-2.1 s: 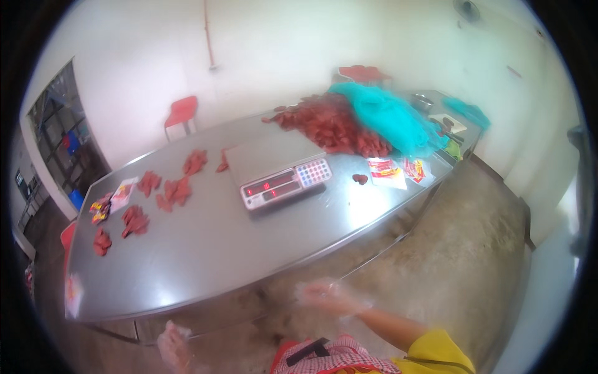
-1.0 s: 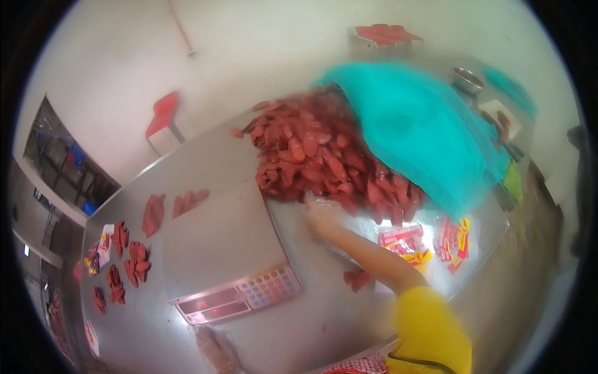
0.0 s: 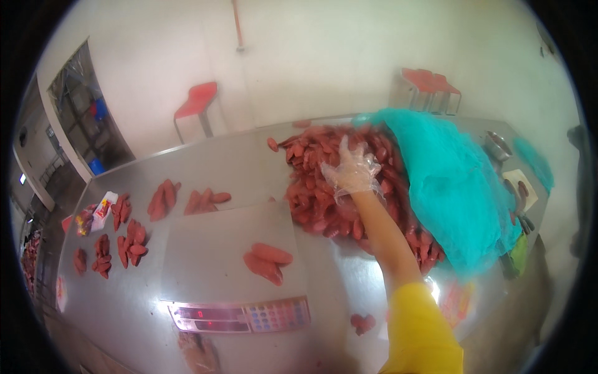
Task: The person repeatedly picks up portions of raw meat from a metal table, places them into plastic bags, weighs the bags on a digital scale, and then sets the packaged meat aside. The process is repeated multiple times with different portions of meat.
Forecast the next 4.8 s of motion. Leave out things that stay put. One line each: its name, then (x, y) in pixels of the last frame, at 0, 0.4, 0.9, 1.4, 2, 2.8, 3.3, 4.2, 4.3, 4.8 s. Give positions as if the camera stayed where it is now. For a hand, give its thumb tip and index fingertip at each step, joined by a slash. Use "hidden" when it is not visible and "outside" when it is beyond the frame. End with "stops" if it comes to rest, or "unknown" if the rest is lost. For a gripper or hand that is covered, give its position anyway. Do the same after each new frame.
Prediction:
left hand: (209, 343)/(191, 329) (210, 343)/(193, 329) (214, 344)/(197, 332) (220, 347)/(199, 336) (224, 349)/(204, 339) (232, 346)/(213, 338) (230, 344)/(209, 333) (237, 341)/(216, 332) stops
right hand: (327, 166)/(347, 139) (350, 190)/(357, 154) (397, 161)/(396, 148) (263, 255)/(262, 231) (342, 184)/(365, 159) (300, 238)/(302, 231) (340, 233)/(362, 219) (355, 240)/(370, 212) (317, 245)/(328, 214) (290, 259)/(298, 235)

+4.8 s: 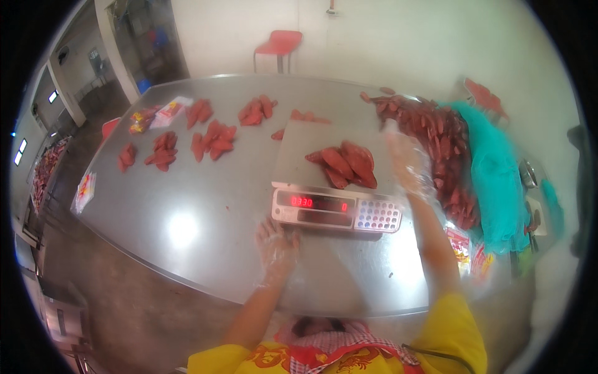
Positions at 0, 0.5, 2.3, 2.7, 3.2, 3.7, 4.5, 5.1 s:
printed plastic bag: (482, 264) (482, 264) (482, 264) (480, 265) (489, 253) (331, 275) (301, 277) (309, 267)
left hand: (295, 234)/(272, 219) (294, 235)/(270, 220) (272, 242)/(252, 228) (277, 238)/(257, 226) (282, 254)/(274, 244) (328, 265)/(318, 255) (332, 297)/(329, 276) (327, 289)/(330, 271)
right hand: (380, 150)/(388, 136) (370, 254)/(368, 247) (458, 250)/(459, 247) (473, 260)/(479, 264) (484, 259)/(484, 249) (352, 267)/(359, 237) (357, 190)/(364, 178) (339, 298)/(327, 289)

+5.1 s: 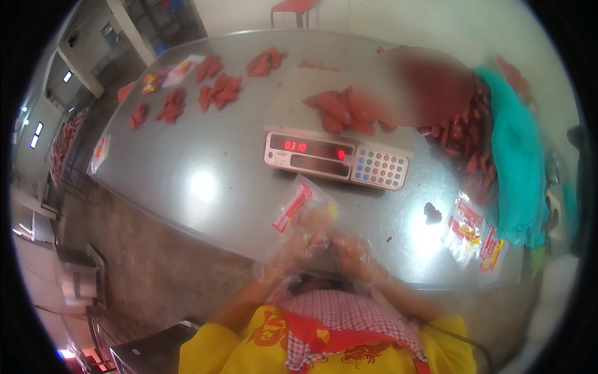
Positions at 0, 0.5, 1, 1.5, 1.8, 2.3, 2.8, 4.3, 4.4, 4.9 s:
printed plastic bag: (304, 210) (304, 219) (305, 223) (298, 217) (304, 220) stops
red meat slice: hidden (355, 106) (353, 97) (339, 239) (337, 237) hidden hidden hidden hidden hidden
red meat slice: hidden hidden hidden (332, 107) (332, 107) (332, 107) (342, 117) hidden hidden hidden
red meat slice: hidden hidden hidden hidden (360, 102) (360, 102) hidden (363, 103) (365, 97) (329, 235)
left hand: (321, 238)/(327, 219) (316, 232)/(321, 214) (327, 242)/(321, 211) (321, 232)/(318, 210) (330, 236)/(330, 214) (326, 233)/(327, 213) (330, 240)/(324, 215) (314, 228)/(315, 223) (316, 231)/(314, 218) (305, 224)/(307, 211)
right hand: (335, 251)/(323, 239) (315, 241)/(310, 233) (350, 103)/(356, 101) (346, 243)/(345, 229) (333, 241)/(325, 232) (336, 192)/(333, 185) (344, 133)/(344, 128) (356, 103)/(368, 104) (360, 99)/(370, 99) (338, 241)/(332, 231)

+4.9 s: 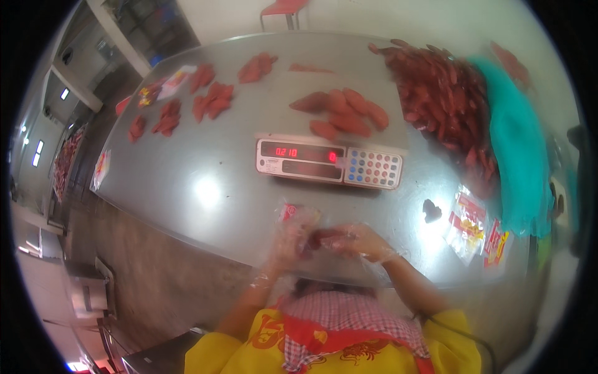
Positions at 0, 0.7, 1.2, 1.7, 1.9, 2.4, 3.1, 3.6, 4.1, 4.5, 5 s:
long red meat slice: (349, 125) (349, 125) (349, 125) (348, 125) (360, 167) (331, 236) hidden hidden hidden hidden hidden
red meat slice: (357, 102) (357, 102) (357, 102) (357, 102) (357, 102) (357, 102) (352, 100) (345, 231) hidden hidden hidden
red meat slice: (338, 102) (338, 102) (338, 102) (338, 102) (338, 102) (338, 102) (338, 102) (338, 102) (338, 102) (335, 104) (365, 222)
left hand: (300, 228)/(304, 214) (317, 232)/(305, 205) (324, 235)/(311, 206) (327, 248)/(309, 213) (318, 241)/(312, 219) (318, 238)/(315, 216) (326, 235)/(308, 208) (327, 236)/(318, 212) (324, 237)/(321, 215) (334, 238)/(322, 212) (335, 239)/(327, 215)
right hand: (335, 243)/(330, 233) (315, 234)/(320, 229) (322, 232)/(322, 226) (342, 127)/(353, 126) (363, 173)/(368, 174) (319, 250)/(309, 236) (347, 103)/(348, 100) (359, 228)/(350, 215) (321, 244)/(318, 235) (331, 108)/(339, 107) (373, 210)/(368, 217)

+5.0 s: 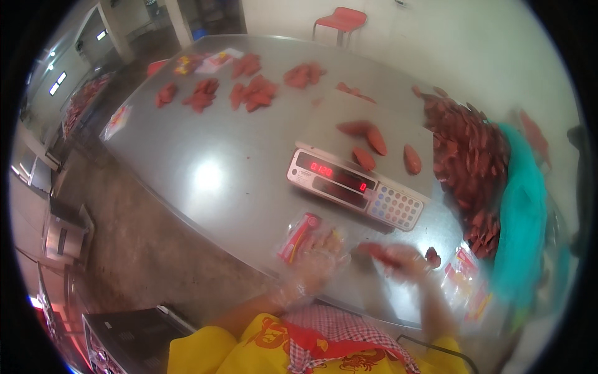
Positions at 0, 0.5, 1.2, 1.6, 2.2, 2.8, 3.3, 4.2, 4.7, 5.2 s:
short oval red meat slice: (363, 159) (363, 159) (363, 159) (363, 159) (363, 159) (363, 159) (363, 159) (362, 188) hidden hidden
oval red meat slice: (412, 159) (412, 159) (417, 173) (349, 269) hidden hidden hidden hidden hidden hidden
red meat slice: (376, 140) (376, 140) (376, 140) (376, 140) (376, 140) (412, 170) (352, 264) hidden hidden hidden
left hand: (342, 261)/(339, 237) (344, 259)/(342, 236) (355, 280)/(353, 246) (342, 260)/(338, 236) (348, 268)/(345, 242) (362, 298)/(364, 257) (343, 265)/(342, 241) (364, 302)/(367, 271) (338, 258)/(338, 236) (336, 257)/(333, 232)
right hand: (387, 244)/(379, 250) (330, 254)/(329, 243) (410, 180)/(413, 168) (354, 277)/(348, 262) (361, 231)/(357, 226) (412, 173)/(407, 170) (347, 268)/(335, 253) (363, 207)/(366, 190) (332, 255)/(331, 246) (322, 253)/(328, 249)

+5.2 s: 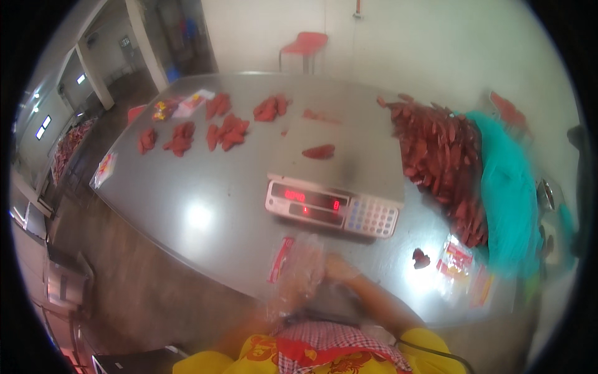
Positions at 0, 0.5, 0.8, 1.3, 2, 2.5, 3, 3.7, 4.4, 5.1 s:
printed plastic bag: (296, 260) (294, 263) (296, 267) (296, 265) (296, 265) (296, 264) (295, 264) (292, 265) (298, 258) (308, 263)
pointed red meat slice: (319, 151) (303, 161) (328, 231) (329, 278) (316, 281) (314, 275) hidden hidden hidden hidden
left hand: (321, 274)/(316, 251) (325, 272)/(302, 244) (346, 312)/(348, 283) (294, 259)/(292, 240) (290, 257)/(286, 237) (287, 257)/(284, 238) (285, 252)/(281, 236) (277, 259)/(280, 238) (309, 259)/(307, 244) (321, 250)/(319, 242)
right hand: (311, 273)/(316, 269) (302, 172)/(304, 158) (343, 232)/(340, 222) (333, 282)/(333, 269) (310, 283)/(307, 270) (303, 272)/(306, 266) (326, 270)/(325, 268) (331, 270)/(331, 272) (303, 268)/(302, 260) (301, 292)/(299, 281)

